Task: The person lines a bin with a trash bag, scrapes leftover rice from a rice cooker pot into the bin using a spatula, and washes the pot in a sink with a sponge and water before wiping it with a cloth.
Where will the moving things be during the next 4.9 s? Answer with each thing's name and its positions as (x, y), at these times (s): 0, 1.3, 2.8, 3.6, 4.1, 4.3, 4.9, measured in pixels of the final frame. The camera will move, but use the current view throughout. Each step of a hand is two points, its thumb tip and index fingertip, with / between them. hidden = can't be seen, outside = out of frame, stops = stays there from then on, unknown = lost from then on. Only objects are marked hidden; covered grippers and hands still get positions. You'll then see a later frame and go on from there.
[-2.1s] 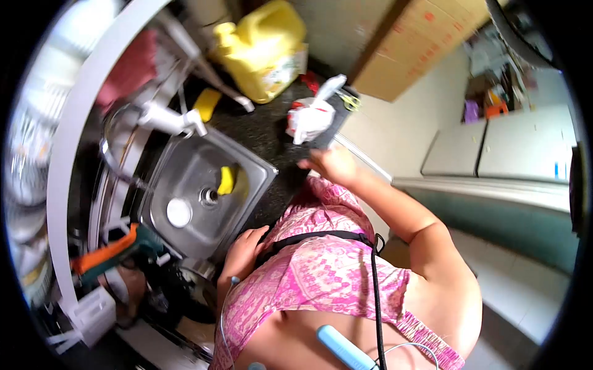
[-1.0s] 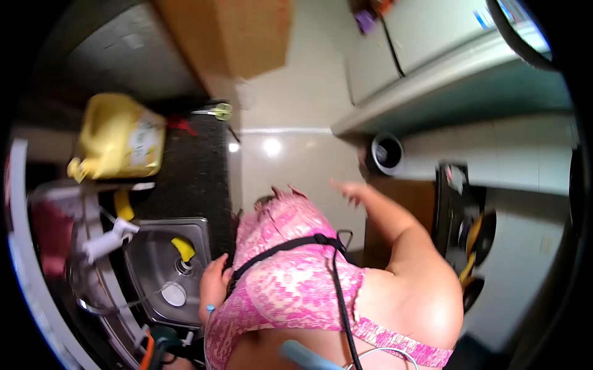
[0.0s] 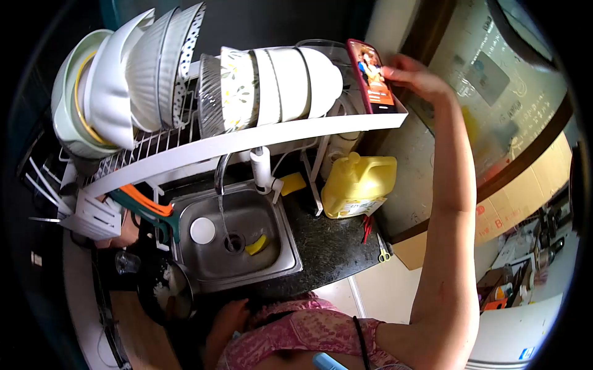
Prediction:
black rice cooker pot: (166, 290) (236, 302) (280, 344) (279, 350) (297, 356) (312, 359) (311, 350)
white rice spatula with wooden handle: (166, 300) (226, 309) (302, 351) (269, 348) (291, 366) outside (310, 356)
left hand: (247, 313)/(246, 302) (207, 333)/(203, 315) (265, 317)/(286, 316) (277, 331)/(294, 328) (293, 340)/(310, 337) (309, 345)/(319, 341) (321, 346)/(318, 345)
right hand: (387, 75)/(386, 67) (195, 324)/(203, 320) outside/(303, 357) (259, 352)/(269, 348) outside outside (300, 364)/(307, 366)

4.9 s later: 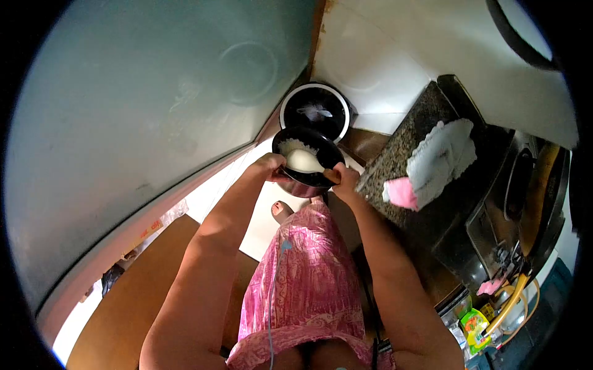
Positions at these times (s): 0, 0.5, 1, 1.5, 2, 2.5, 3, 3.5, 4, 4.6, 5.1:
black rice cooker pot: (307, 162) (305, 144) (307, 146) (308, 146) (297, 154) (297, 153) (294, 157) (278, 198) (258, 241) (250, 243) (247, 249)
white rice spatula with wooden handle: (316, 167) (330, 124) (329, 132) (327, 136) (307, 152) (321, 140) (312, 158) (283, 195) (265, 236) (263, 248) (261, 258)
white-rimmed bin with black liner: (315, 112) (315, 112) (315, 112) (315, 112) (315, 112) (315, 112) (315, 112) (315, 112) (301, 169) (305, 185) (305, 185)
left hand: (287, 163)/(288, 168) (292, 123)/(288, 127) (293, 131)/(287, 134) (278, 140)/(275, 139) (274, 147)/(272, 136) (272, 147)/(271, 150) (268, 159)/(270, 156) (260, 221)/(254, 208) (254, 265)/(246, 255) (259, 266)/(252, 259) (256, 273)/(248, 265)
right hand: (335, 182)/(335, 172) (336, 153)/(340, 145) (335, 160)/(341, 154) (339, 164)/(343, 155) (324, 166)/(322, 153) (334, 149)/(327, 141) (327, 164)/(321, 156) (333, 155)/(332, 157) (326, 186)/(330, 176) (327, 102)/(323, 94) (328, 115)/(329, 111)

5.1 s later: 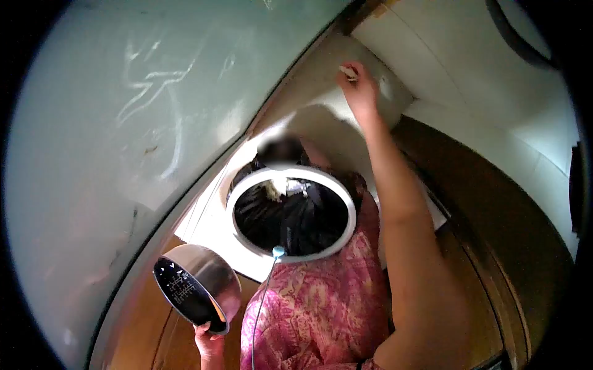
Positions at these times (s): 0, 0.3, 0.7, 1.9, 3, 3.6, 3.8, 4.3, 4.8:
black rice cooker pot: (196, 289) (197, 300) (194, 295) outside outside outside stops
white rice spatula with wooden handle: (214, 306) (210, 308) (208, 303) outside outside outside outside outside outside
white-rimmed bin with black liner: (292, 211) (292, 211) (314, 162) hidden hidden hidden hidden hidden hidden
left hand: (207, 325)/(199, 310) (203, 334)/(196, 317) (204, 330)/(196, 313) outside outside outside outside outside outside
right hand: (348, 79)/(351, 72) (326, 218)/(337, 198) (343, 198)/(351, 192) unknown

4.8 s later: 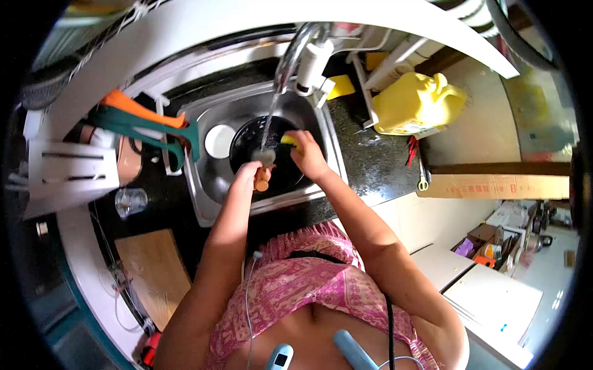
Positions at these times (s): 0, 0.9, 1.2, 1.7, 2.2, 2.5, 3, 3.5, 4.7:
yellow and green sponge: (289, 140) (433, 100) (439, 100) (369, 132) (264, 144) (269, 147) (276, 153) (253, 157) (265, 153)
left hand: (261, 163)/(268, 163) (263, 167)/(269, 167) (260, 165)/(268, 167) (254, 169)/(260, 169) (260, 166)/(261, 173) (264, 169)/(264, 174) (263, 171)/(264, 176) (265, 172)/(267, 178) (260, 169)/(260, 175)
right hand: (297, 150)/(294, 133) (440, 78)/(436, 73) (443, 78)/(436, 71) (370, 107)/(373, 100) (263, 145)/(267, 139) (270, 163)/(271, 160) (274, 163)/(276, 158) (256, 162)/(255, 156) (269, 155)/(263, 144)

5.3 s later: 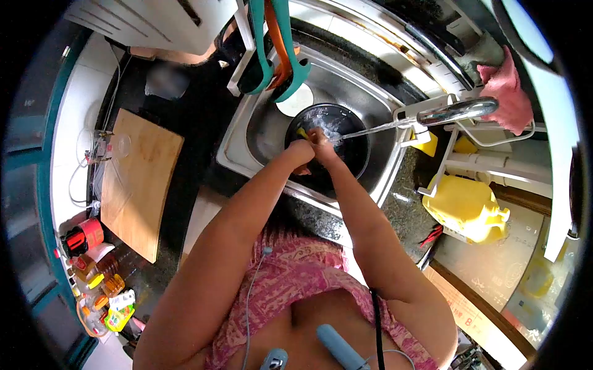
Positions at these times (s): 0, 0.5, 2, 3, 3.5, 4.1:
white rice spatula with wooden handle: (309, 148) (313, 144) (307, 130) (289, 136) stops
yellow and green sponge: (304, 133) (313, 132) (333, 138) (325, 127) (316, 119) (323, 144)
left hand: (307, 156)/(302, 158) (309, 153)/(305, 150) (301, 149)/(300, 134) (287, 144)/(285, 129) (307, 153)/(297, 125) (308, 144)/(306, 109)
right hand: (310, 137)/(313, 130) (315, 137)/(320, 133) (331, 141)/(334, 135) (320, 131)/(323, 123) (319, 117)/(314, 117) (308, 150)/(310, 141)

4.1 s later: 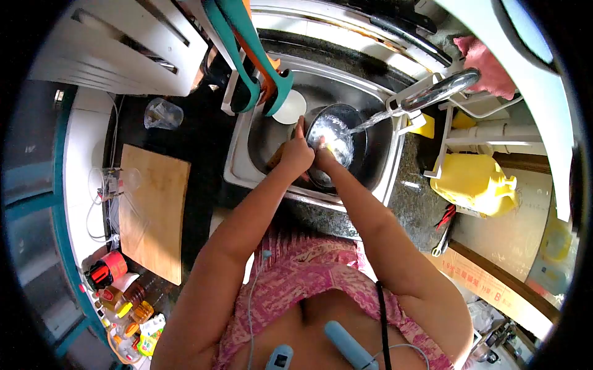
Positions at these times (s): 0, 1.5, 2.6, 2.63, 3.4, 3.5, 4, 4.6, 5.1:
black rice cooker pot: (334, 146) (335, 136) (334, 150) (334, 150) (336, 148) (335, 149) (335, 150) (337, 147) (328, 133)
yellow and green sponge: (324, 145) (348, 163) (343, 133) (344, 140) hidden hidden hidden (333, 124) (315, 140)
left hand: (307, 149)/(300, 116) (311, 152)/(291, 125) (305, 154)/(297, 136) (304, 154)/(296, 137) (304, 155)/(299, 139) (306, 156)/(300, 142) (303, 157)/(298, 140) (311, 153)/(303, 139) (305, 146)/(309, 107)
right hand: (311, 154)/(311, 145) (345, 164)/(356, 168) (341, 145)/(339, 136) (342, 151)/(341, 142) (316, 165)/(316, 159) (315, 148)/(315, 143) (334, 143)/(335, 137) (321, 137)/(324, 131) (323, 145)/(321, 139)

